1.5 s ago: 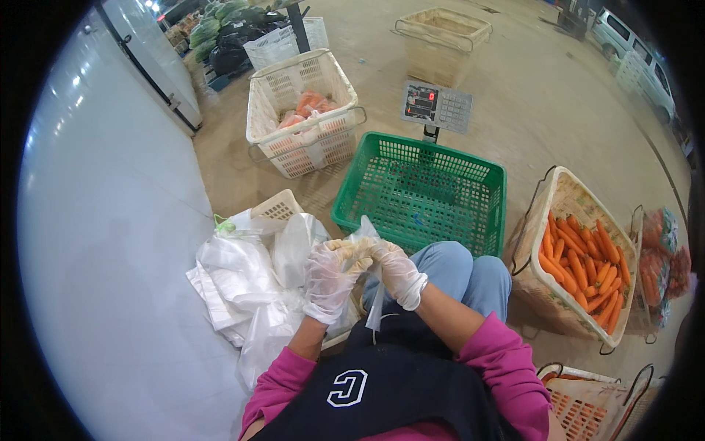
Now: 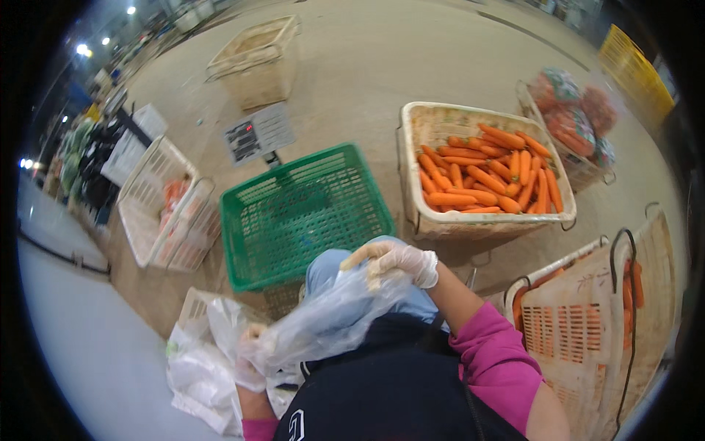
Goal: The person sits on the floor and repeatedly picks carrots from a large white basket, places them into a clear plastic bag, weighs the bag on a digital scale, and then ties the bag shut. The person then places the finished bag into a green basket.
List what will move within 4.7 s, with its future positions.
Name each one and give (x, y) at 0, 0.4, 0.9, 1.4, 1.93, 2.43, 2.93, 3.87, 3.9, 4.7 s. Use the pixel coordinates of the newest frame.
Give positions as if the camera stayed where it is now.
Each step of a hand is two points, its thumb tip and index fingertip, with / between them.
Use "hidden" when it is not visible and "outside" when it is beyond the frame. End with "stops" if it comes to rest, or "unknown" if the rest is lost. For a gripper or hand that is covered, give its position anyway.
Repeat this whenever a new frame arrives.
clear plastic bag: (325, 318) (351, 263) (344, 209) (336, 205) (339, 227) (326, 236) (329, 230) (322, 195) (324, 196) (327, 204)
first bunch of carrots: hidden hidden hidden hidden hidden (465, 182) (469, 180) (329, 208) stops
left hand: (261, 340)/(266, 335) (265, 303)/(266, 296) (277, 187)/(288, 199) (298, 207)/(302, 203) (298, 240)/(293, 232) (287, 244)/(282, 241) (296, 241)/(289, 237) (316, 237)/(323, 219) (315, 238)/(323, 221) (288, 226)/(289, 213)
right hand: (370, 269)/(345, 265) (408, 222)/(387, 216) (444, 215)/(442, 204) (471, 216)/(467, 186) (467, 217)/(471, 192) (462, 198)/(475, 175) (464, 179)/(474, 168) (326, 193)/(321, 201) (329, 192)/(323, 201) (331, 207)/(346, 208)

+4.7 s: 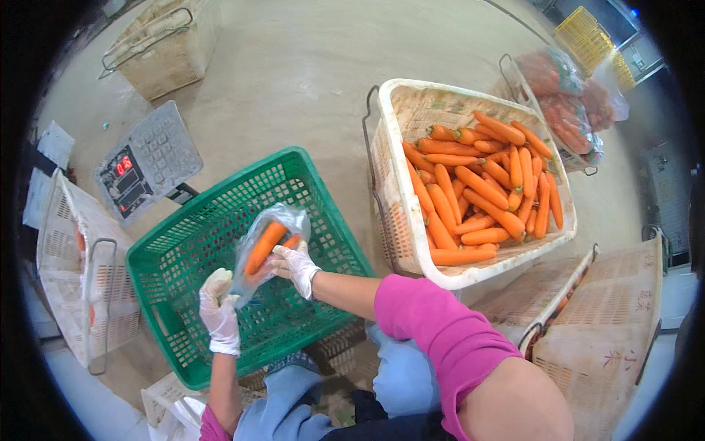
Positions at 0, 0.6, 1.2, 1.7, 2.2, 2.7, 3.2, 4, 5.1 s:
clear plastic bag: (268, 248) (249, 264) (256, 269) (261, 272) (257, 270) (261, 277) (248, 270) (256, 274) (267, 284)
first bunch of carrots: (268, 248) (254, 264) stops
second bunch of carrots: hidden hidden (405, 175) (429, 175) (461, 169) (469, 185) (240, 190) (253, 293) (252, 292)
left hand: (222, 300)/(218, 281) (209, 320)/(199, 312) (197, 300)/(206, 292) (193, 308)/(201, 304) (193, 314)/(204, 305) (194, 313)/(205, 300) (189, 303)/(206, 280) (182, 313)/(206, 292) (218, 310)/(217, 300)
right hand: (274, 250)/(294, 240) (266, 233)/(276, 218) (394, 200)/(398, 169) (420, 182)/(425, 158) (459, 187)/(471, 174) (468, 203)/(481, 170) (265, 244)/(229, 191) (278, 290)/(250, 274) (303, 273)/(307, 264)

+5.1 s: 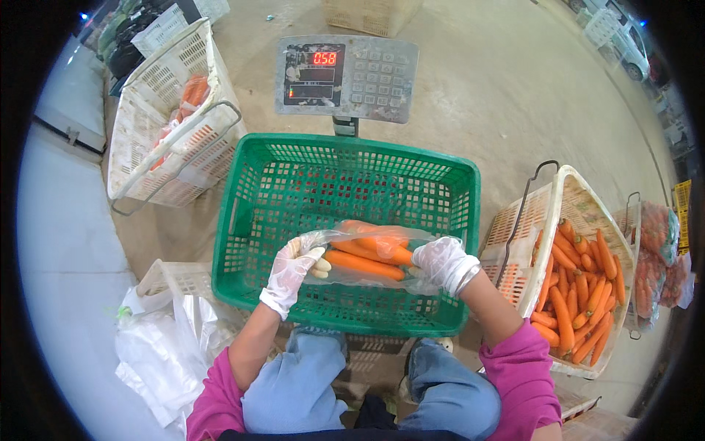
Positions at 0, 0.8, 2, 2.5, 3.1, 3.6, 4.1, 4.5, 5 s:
thick carrot: hidden hidden (568, 296) (609, 287) (394, 244) (376, 230) (371, 246) (371, 246) (385, 244)
long carrot: hidden hidden hidden hidden (367, 242) (273, 147) (397, 330) (423, 328) (331, 249)
left hand: (321, 250)/(323, 241) (302, 261)/(277, 234) (357, 285)/(359, 264) (352, 253)/(354, 248) (364, 255)/(360, 240) (231, 214)/(241, 195) (323, 343)/(347, 292) (357, 345)/(376, 294) (307, 277)/(297, 237)
right hand: (419, 272)/(427, 266) (383, 288)/(380, 278) (560, 314)/(563, 309) (615, 288)/(614, 266) (386, 266)/(385, 220) (368, 262)/(367, 234) (366, 337)/(347, 289) (384, 353)/(384, 280) (346, 240)/(345, 232)

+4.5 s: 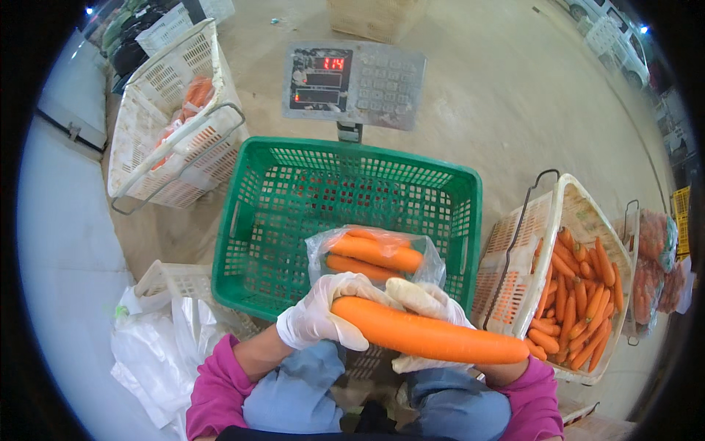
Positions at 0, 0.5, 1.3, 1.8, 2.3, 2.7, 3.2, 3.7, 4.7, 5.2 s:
thick carrot: (377, 252) (385, 250) (593, 291) (559, 281) stops
long carrot: (427, 334) (334, 255) (319, 229) (387, 271) (390, 245) (376, 247) (273, 247) (301, 260) (299, 254) (459, 281)
medium carrot: hidden hidden hidden hidden hidden hidden (559, 292) (437, 246) (368, 249) (368, 249)
left hand: (361, 351)/(381, 300) (310, 282)/(301, 242) (269, 256)/(282, 235) (366, 329)/(381, 296) (381, 284)/(399, 275) (381, 291)/(396, 271) (292, 301)/(292, 254) (316, 305)/(288, 245) (325, 303)/(315, 272) (367, 316)/(358, 278)
right hand: (388, 359)/(390, 287) (346, 245)/(346, 237) (617, 291)/(626, 276) (538, 298)/(540, 298) (511, 314)/(521, 312) (507, 315)/(521, 313) (559, 292)/(554, 286) (425, 304)/(423, 249) (344, 326)/(347, 286) (438, 299)/(437, 273)

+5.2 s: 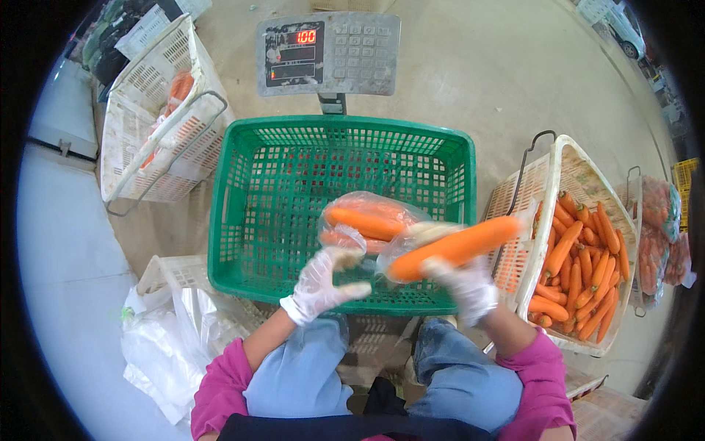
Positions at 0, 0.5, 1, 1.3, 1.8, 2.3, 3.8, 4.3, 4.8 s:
clear plastic bag: (372, 232) (370, 232) (353, 233) (357, 239) (351, 232) (363, 230) outside outside outside
left hand: (363, 291)/(352, 253) (363, 257)/(355, 239) (298, 237)/(302, 234) (302, 249)/(303, 237) (283, 232)/(282, 223) (305, 275)/(260, 199) outside outside outside
right hand: (432, 269)/(430, 242) (481, 235)/(493, 203) (378, 201)/(382, 199) (363, 175)/(363, 179) (402, 265)/(413, 250) (440, 256)/(448, 207) outside outside outside

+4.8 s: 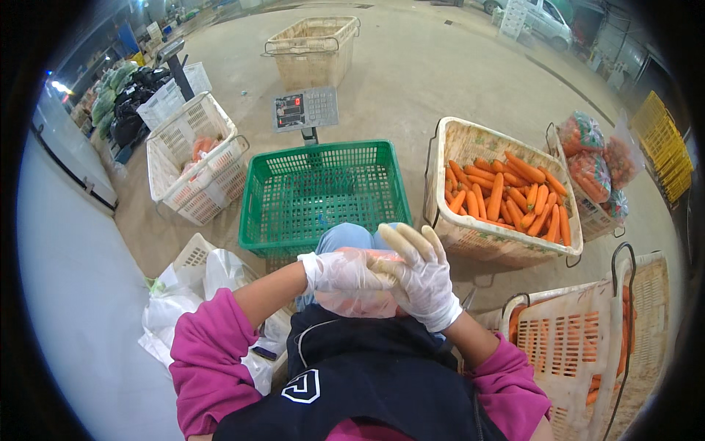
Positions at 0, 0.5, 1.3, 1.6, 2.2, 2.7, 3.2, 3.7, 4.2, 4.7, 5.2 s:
clear plastic bag: (358, 287) (363, 292) (375, 282) (381, 291) (353, 274) (371, 286) (368, 291) (360, 295) (360, 284) (378, 271) (208, 136)
left hand: (391, 281)/(391, 276) (376, 269)/(388, 269) (383, 253)/(383, 236) (364, 270)/(363, 259) (331, 238)/(322, 232) (383, 265)/(380, 248) (354, 275)/(354, 270) (353, 274)/(368, 263) (343, 264)/(341, 259) (364, 263)/(363, 258) (197, 115)/(193, 124)
right hand: (388, 269)/(380, 259) (366, 292)/(374, 261) (401, 308)/(418, 310) (372, 262)/(363, 251) (373, 272)/(366, 279) (368, 273)/(358, 268) (357, 268)/(351, 243) (348, 283)/(328, 260) (394, 293)/(380, 290) (433, 254)/(431, 230) (440, 257)/(438, 254)

